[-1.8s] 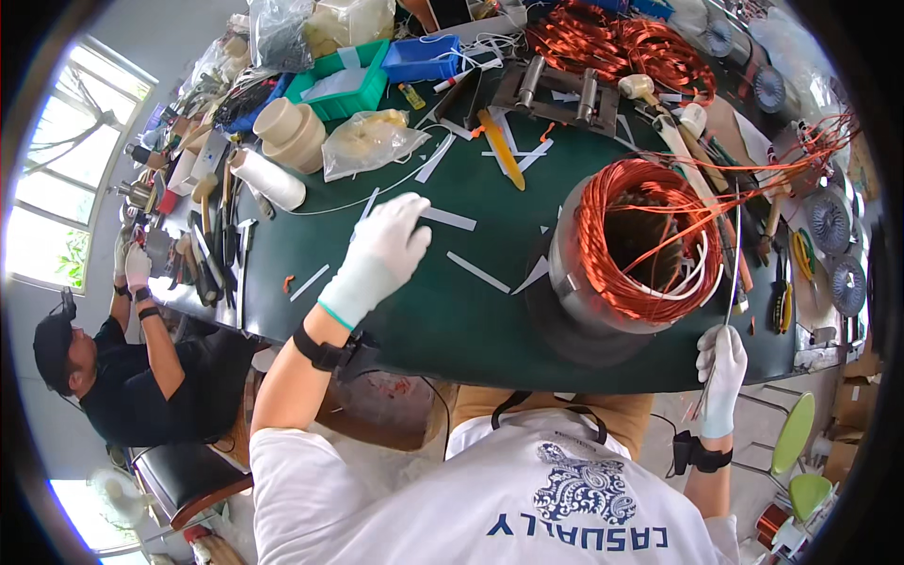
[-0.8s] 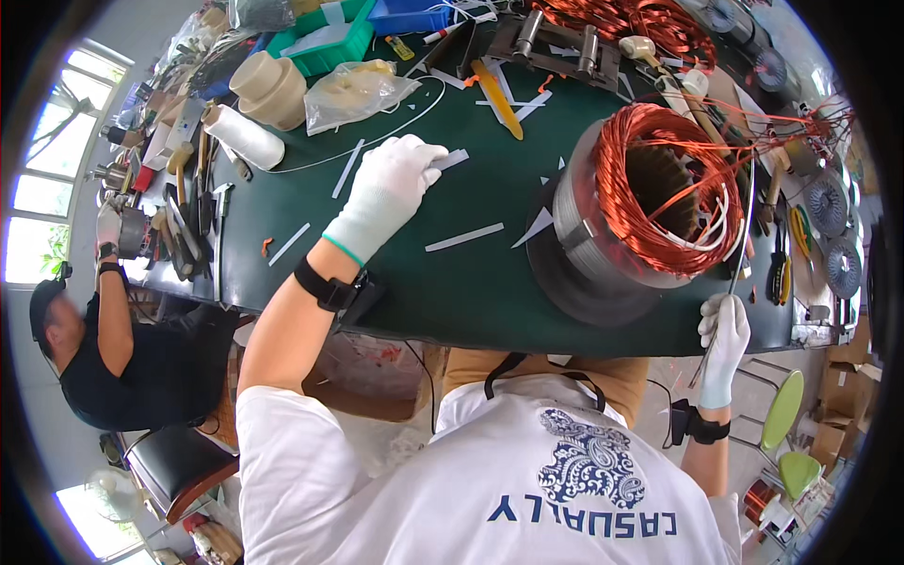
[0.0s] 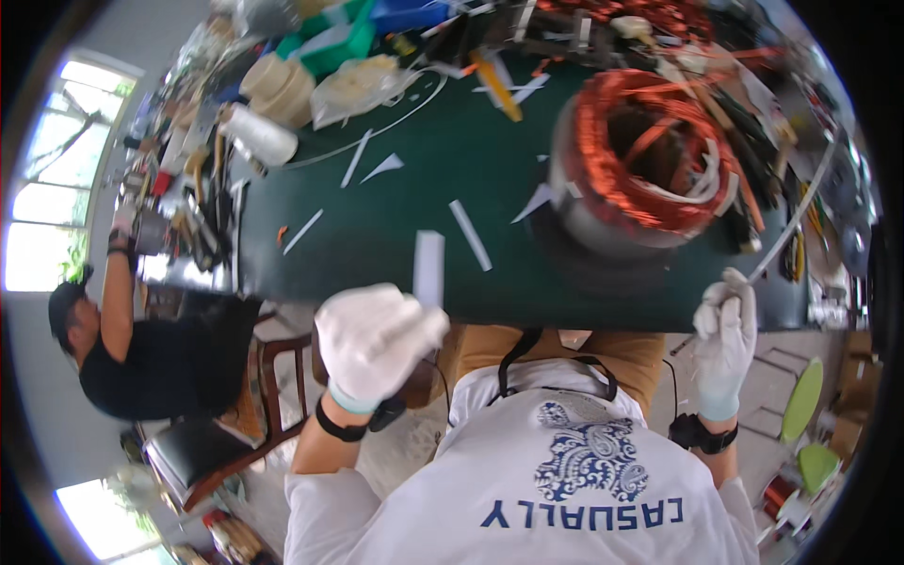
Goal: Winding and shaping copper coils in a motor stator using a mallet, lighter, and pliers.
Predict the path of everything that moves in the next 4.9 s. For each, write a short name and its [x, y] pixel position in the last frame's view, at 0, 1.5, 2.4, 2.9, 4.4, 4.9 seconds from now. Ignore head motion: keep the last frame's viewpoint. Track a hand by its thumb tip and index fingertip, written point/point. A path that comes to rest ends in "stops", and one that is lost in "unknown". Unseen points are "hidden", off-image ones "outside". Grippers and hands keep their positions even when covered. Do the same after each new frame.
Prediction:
motor stator with copper coils: [643, 158] [643, 158] [640, 162] [628, 145] [648, 195] [631, 146]
long thin metal tool: [784, 237] [723, 249] [701, 288] [710, 286] hidden [697, 217]
wide white insulation paper strip: [429, 271] [654, 337] [672, 210] [684, 221] hidden [704, 187]
left hand: [425, 339]/[431, 327] [657, 345]/[639, 340] [652, 227]/[675, 221] [647, 236]/[671, 233] [672, 126]/[689, 120] [686, 215]/[693, 210]
right hand: [734, 293]/[721, 270] [666, 328]/[659, 326] [754, 371]/[758, 339] [766, 361]/[754, 320] [712, 275]/[694, 272] [715, 253]/[708, 234]

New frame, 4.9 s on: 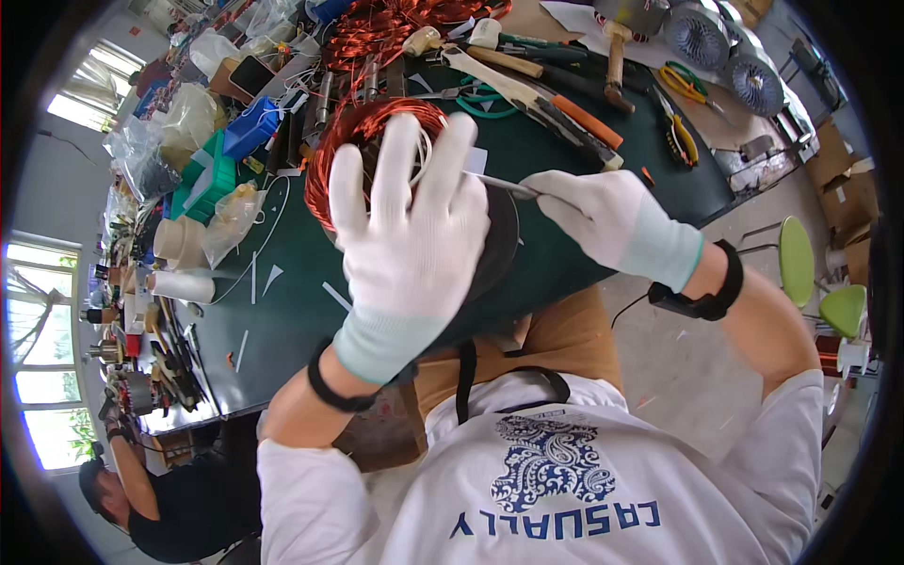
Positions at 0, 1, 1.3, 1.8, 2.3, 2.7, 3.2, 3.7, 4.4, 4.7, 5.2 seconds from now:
motor stator with copper coils: [388, 177] [392, 186] [380, 183] [409, 210] [394, 172] [383, 190] [378, 201] [381, 215] [370, 218] [381, 217] [412, 188]
long thin metal tool: [511, 186] [511, 266] [495, 253] [545, 283] [498, 233] [591, 287] [507, 311] [515, 305] [494, 285] [500, 283] [524, 215]
wide white insulation paper strip: [475, 162] [466, 230] [456, 224] [461, 222] [464, 221] [393, 262] [438, 265] [445, 253] [448, 248] [464, 251] [511, 184]
left hand: [465, 201]/[461, 194] [429, 266]/[440, 243] [424, 277]/[427, 240] [406, 142]/[416, 114] [375, 190]/[376, 152] [362, 291]/[362, 262] [409, 292]/[420, 276] [420, 271]/[426, 274] [424, 263]/[431, 266] [352, 174]/[368, 122] [402, 127]/[403, 99]
right hand: [547, 208]/[535, 194] [552, 311]/[544, 296] [532, 289]/[510, 272] [549, 292]/[528, 276] [523, 258]/[513, 258] [601, 348]/[575, 332] [575, 369]/[549, 338] [598, 359]/[587, 350] [547, 331]/[530, 318] [535, 318]/[524, 303] [551, 247]/[534, 241]

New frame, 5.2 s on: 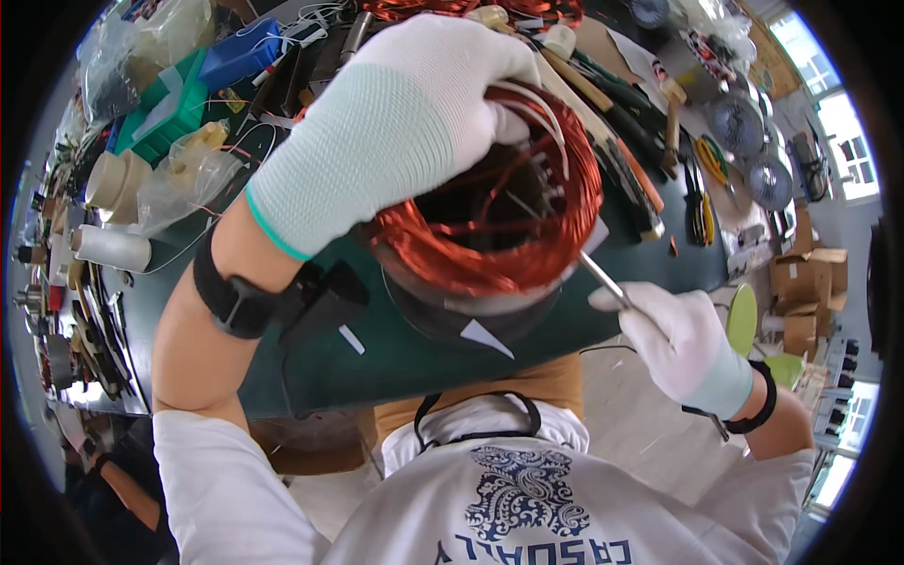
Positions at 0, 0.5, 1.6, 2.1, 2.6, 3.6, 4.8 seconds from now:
motor stator with copper coils: [487, 205] [536, 231] [463, 181] [449, 187] [448, 205] [485, 223] [457, 242]
long thin metal tool: [600, 275] hidden [677, 358] [574, 362] [559, 311] [547, 287] [583, 339]
wide white insulation paper strip: [595, 236] hidden [474, 294] [503, 281] [551, 287] [521, 278] [549, 326]
left hand: [509, 124]/[517, 87] [528, 145]/[537, 106] [433, 315]/[450, 281] [458, 311]/[495, 291] [508, 318]/[530, 305] [496, 161]/[523, 105] [510, 342]/[527, 344]
right hand: [621, 319]/[604, 307] [598, 336]/[593, 331] [663, 407]/[642, 396] [622, 418]/[595, 399] [595, 361]/[582, 336] [573, 324]/[566, 321] [668, 397]/[638, 357]

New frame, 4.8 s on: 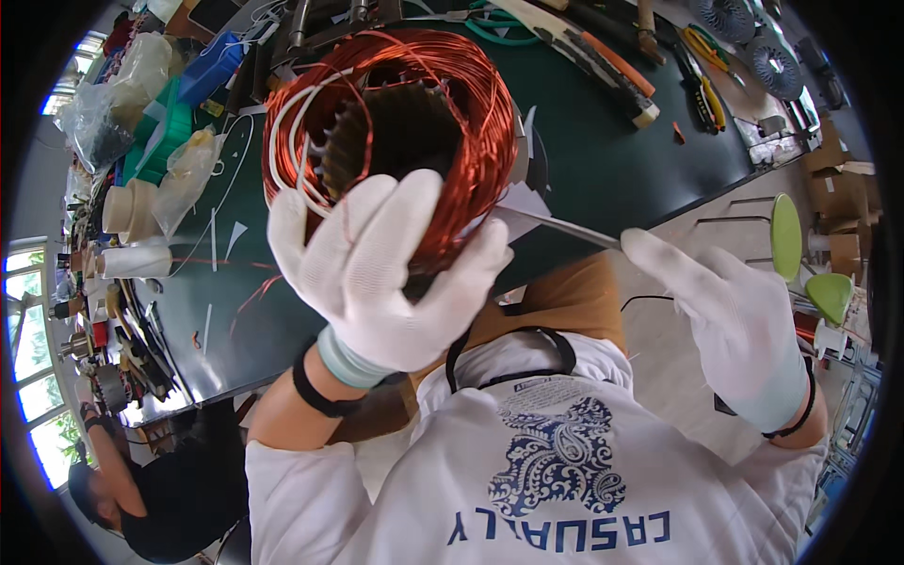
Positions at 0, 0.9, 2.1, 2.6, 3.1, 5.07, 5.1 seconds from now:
motor stator with copper coils: [393, 144] [396, 128] [441, 133] [404, 117] [359, 151] [432, 132] [434, 131]
long thin metal tool: [572, 229] [485, 138] [559, 146] [633, 208] [225, 106] [564, 178] [583, 188]
wide white insulation paper strip: [517, 212] hidden [533, 151] [558, 160] [439, 527] [563, 168] [575, 164]
left hand: [480, 240]/[490, 233] [546, 217]/[545, 176] [384, 66]/outside [552, 203]/[543, 203] [419, 515]/[412, 543] [523, 195]/[550, 181] [516, 191]/[541, 157]
right hand: [695, 293]/[640, 239] [641, 201]/[589, 162] [602, 165]/[595, 160] [671, 249]/[663, 239] [340, 105]/[299, 92] [656, 238]/[598, 192] [656, 240]/[602, 195]

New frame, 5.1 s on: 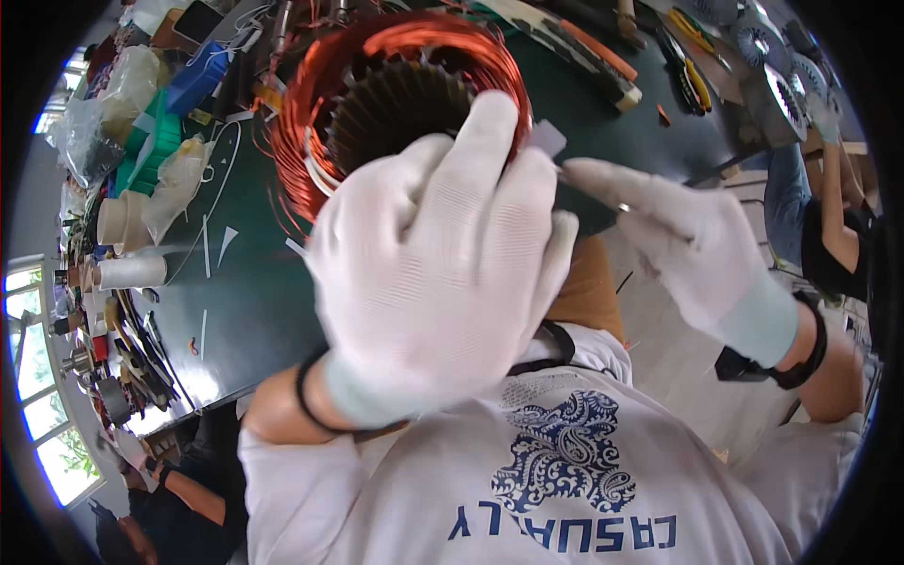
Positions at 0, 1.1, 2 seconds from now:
long thin metal tool: [561, 169] [569, 164] [571, 282]
wide white insulation paper strip: [544, 141] [545, 153] [433, 233]
left hand: [488, 174]/[508, 137] [384, 56]/[387, 4] [369, 269]/[390, 235]
right hand: [641, 218]/[582, 175] [601, 180]/[585, 181] [641, 314]/[611, 281]

